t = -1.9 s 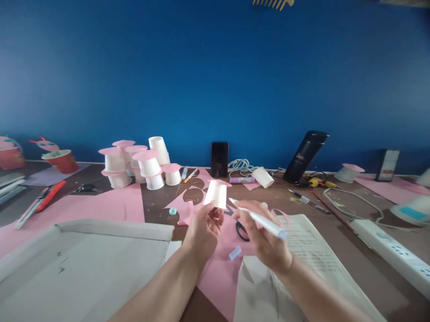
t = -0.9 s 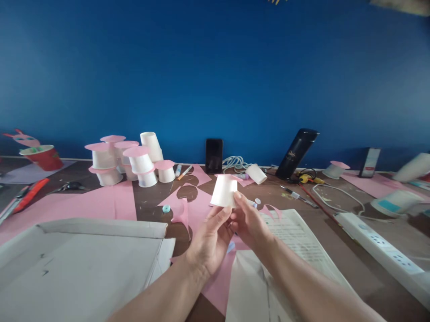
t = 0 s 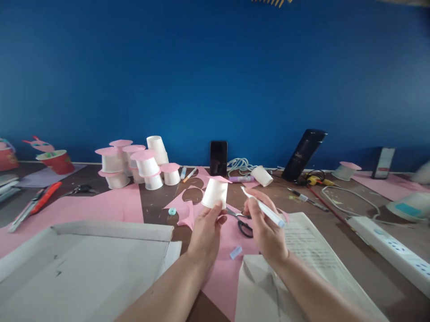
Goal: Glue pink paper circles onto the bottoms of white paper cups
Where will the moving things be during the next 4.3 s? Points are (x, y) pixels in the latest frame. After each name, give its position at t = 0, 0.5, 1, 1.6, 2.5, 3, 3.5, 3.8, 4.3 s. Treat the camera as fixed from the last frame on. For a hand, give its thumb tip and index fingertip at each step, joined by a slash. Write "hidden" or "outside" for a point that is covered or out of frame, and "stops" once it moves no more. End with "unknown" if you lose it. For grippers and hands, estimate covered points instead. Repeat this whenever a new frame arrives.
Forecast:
white paper cup with pink circle: (216, 193) (220, 194) (224, 196) stops
white marker pen with lavender end: (263, 207) (258, 220) stops
left hand: (222, 201)/(222, 205) (224, 204)/(225, 207) (229, 208)/(233, 209) (231, 209)/(235, 208) (230, 208)/(237, 208) (236, 209)/(241, 205) (236, 210)/(240, 215) (237, 210)/(241, 208) (239, 211)/(243, 204)
right hand: (252, 201)/(248, 191) (243, 214)/(239, 204) (243, 213)/(237, 203) (243, 212)/(238, 203) (240, 214)/(234, 205) (241, 212)/(235, 203) (241, 213)/(235, 205) (242, 213)/(234, 208) (241, 213)/(236, 209)

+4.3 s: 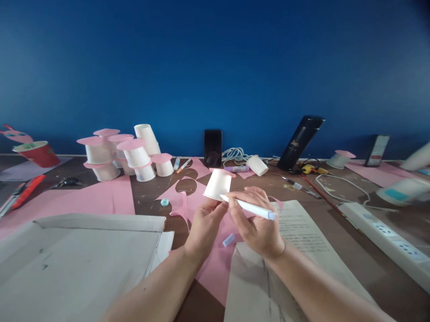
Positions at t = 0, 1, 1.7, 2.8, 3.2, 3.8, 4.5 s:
white marker pen with lavender end: (248, 207) (256, 203) (251, 202) stops
left hand: (231, 199)/(235, 192) (224, 197)/(226, 200) (228, 199)/(231, 200) (227, 198)/(229, 200) (224, 198)/(227, 197) (222, 197)/(224, 198) (220, 197)/(222, 198)
right hand: (233, 201)/(227, 197) (239, 197)/(235, 191) stops

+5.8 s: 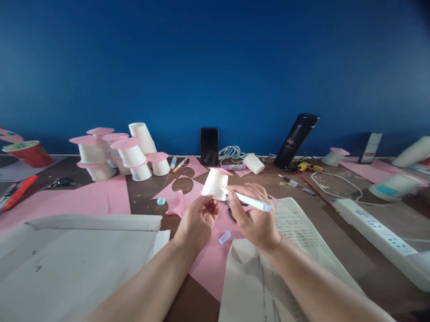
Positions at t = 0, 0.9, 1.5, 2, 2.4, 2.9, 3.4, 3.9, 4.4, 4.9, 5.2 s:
white marker pen with lavender end: (247, 199) (247, 199) (247, 199) (247, 199) (247, 199) (244, 201) (258, 197) (248, 203) (246, 202) stops
right hand: (232, 196)/(228, 190) (232, 195)/(228, 190) (233, 195)/(229, 190) (233, 195)/(229, 190) (232, 196)/(228, 192) (230, 200)/(225, 197) (240, 193)/(236, 186) (233, 198)/(228, 189) (231, 198)/(227, 190) (231, 198)/(226, 190) (230, 198)/(224, 195)

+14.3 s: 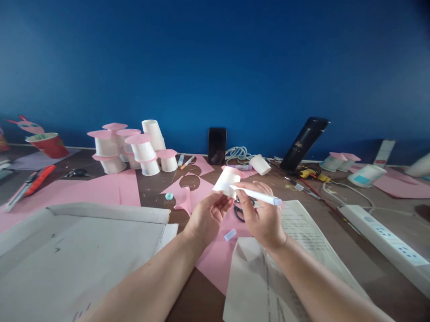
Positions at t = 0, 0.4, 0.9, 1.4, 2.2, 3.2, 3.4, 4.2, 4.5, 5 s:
white marker pen with lavender end: (255, 194) (258, 194) (259, 193) (255, 194) (256, 196) (265, 192) (256, 192) (266, 191) (257, 191) (255, 192)
left hand: (222, 191)/(225, 189) (226, 192)/(231, 191) (231, 195)/(237, 194) (232, 195)/(238, 192) (231, 195)/(237, 195) (231, 194)/(237, 192) (231, 195)/(237, 190) (228, 192)/(229, 193) (228, 193)/(230, 193) (225, 192)/(227, 191)

